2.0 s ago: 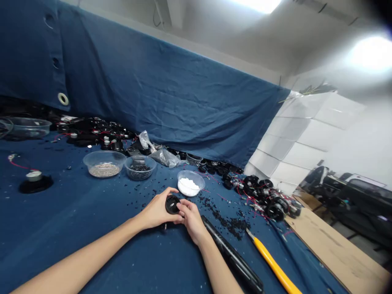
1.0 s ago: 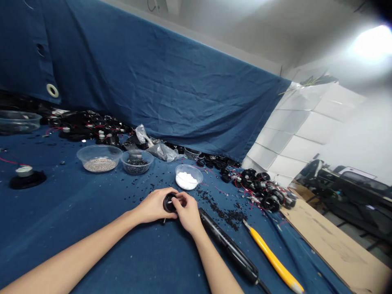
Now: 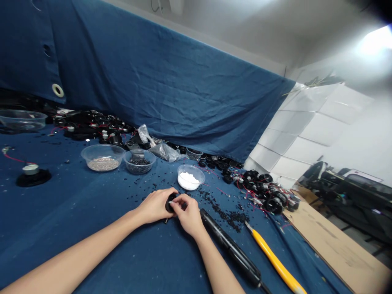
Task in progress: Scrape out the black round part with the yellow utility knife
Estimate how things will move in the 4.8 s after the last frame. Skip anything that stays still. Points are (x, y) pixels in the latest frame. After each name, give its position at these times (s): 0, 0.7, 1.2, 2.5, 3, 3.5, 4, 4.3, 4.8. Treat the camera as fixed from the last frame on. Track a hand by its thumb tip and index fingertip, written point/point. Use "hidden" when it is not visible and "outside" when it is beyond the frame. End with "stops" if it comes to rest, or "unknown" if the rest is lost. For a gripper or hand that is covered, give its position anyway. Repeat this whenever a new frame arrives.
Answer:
black round plastic part: (171, 202) (172, 202) (205, 227) (166, 194) stops
yellow utility knife: (274, 261) (274, 261) (274, 261) (194, 200) (186, 210) (185, 214) stops
left hand: (174, 212)/(180, 198) (177, 214)/(178, 197) (205, 250)/(213, 226) (176, 203)/(174, 179) (178, 208)/(174, 190) (176, 208)/(173, 192) (176, 208)/(173, 194) (175, 207)/(173, 193) (176, 210)/(174, 189)
right hand: (173, 204)/(171, 206) (193, 188)/(191, 191) (249, 266)/(233, 254) (187, 200)/(188, 193) (178, 214)/(180, 207) (176, 219)/(173, 207) stops

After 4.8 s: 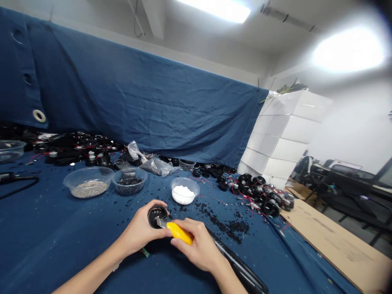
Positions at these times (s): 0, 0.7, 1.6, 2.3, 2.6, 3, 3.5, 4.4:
left hand: (172, 231)/(168, 208) (172, 232)/(168, 214) stops

